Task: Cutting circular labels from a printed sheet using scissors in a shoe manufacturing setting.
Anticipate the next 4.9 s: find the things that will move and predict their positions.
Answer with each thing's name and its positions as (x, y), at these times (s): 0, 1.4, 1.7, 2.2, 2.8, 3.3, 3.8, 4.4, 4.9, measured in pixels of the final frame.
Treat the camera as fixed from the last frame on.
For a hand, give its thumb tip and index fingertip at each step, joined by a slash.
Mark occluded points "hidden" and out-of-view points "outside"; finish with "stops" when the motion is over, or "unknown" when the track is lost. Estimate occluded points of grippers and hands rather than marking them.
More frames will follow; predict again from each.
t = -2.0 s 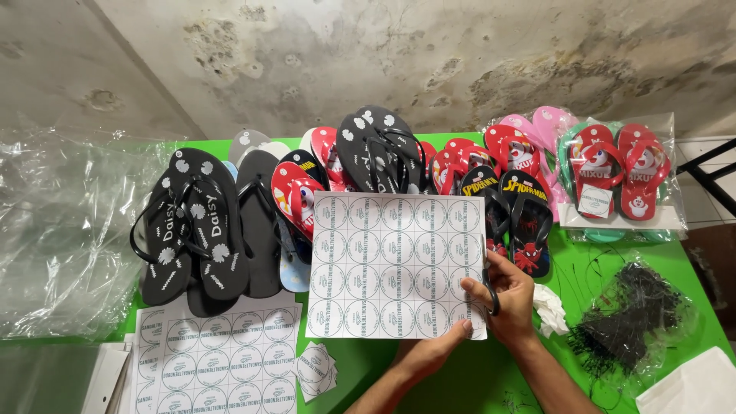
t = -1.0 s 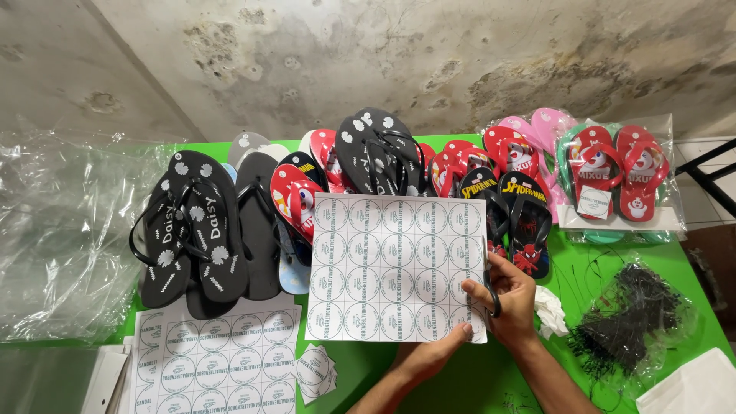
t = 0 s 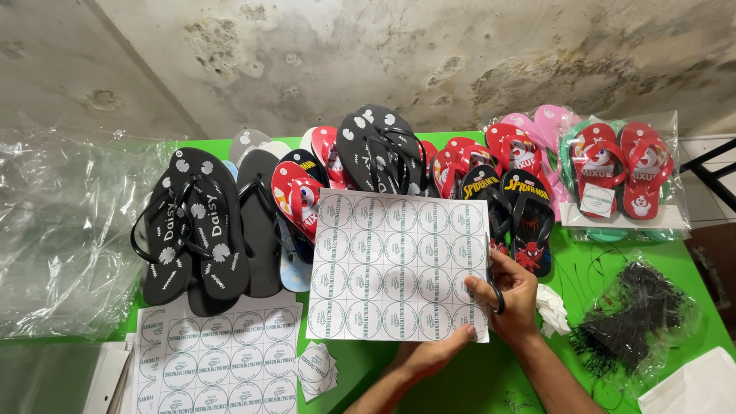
printed label sheet: (401, 267) (446, 375) (437, 375) (433, 363) (430, 360) stops
black-handled scissors: (492, 278) (503, 322) (493, 319) (489, 315) (487, 315) (484, 315) stops
left hand: (470, 328)/(465, 294) (443, 328)/(449, 309) (445, 304)/(437, 309) (443, 293)/(431, 300) (436, 288)/(429, 297) stops
right hand: (467, 279)/(475, 249) (485, 353)/(461, 309) (476, 347)/(459, 304) (471, 339)/(455, 296) (475, 341)/(460, 306) (473, 342)/(464, 321) (472, 345)/(457, 301) stops

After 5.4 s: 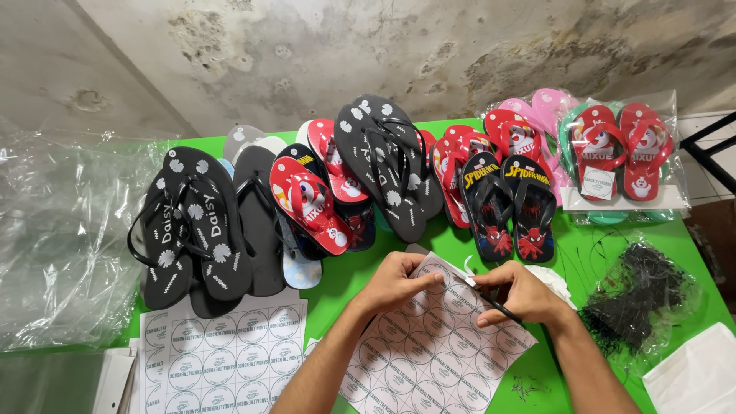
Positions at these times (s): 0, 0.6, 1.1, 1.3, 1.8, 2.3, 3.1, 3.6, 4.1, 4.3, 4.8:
right hand: (473, 328)/(459, 287) (474, 327)/(460, 283) (471, 328)/(456, 289) (470, 325)/(457, 289) (465, 323)/(457, 294) (465, 324)/(459, 297) (465, 323)/(469, 304) (466, 322)/(460, 293) (466, 322)/(460, 293) (468, 323)/(459, 289) (465, 325)/(453, 285)

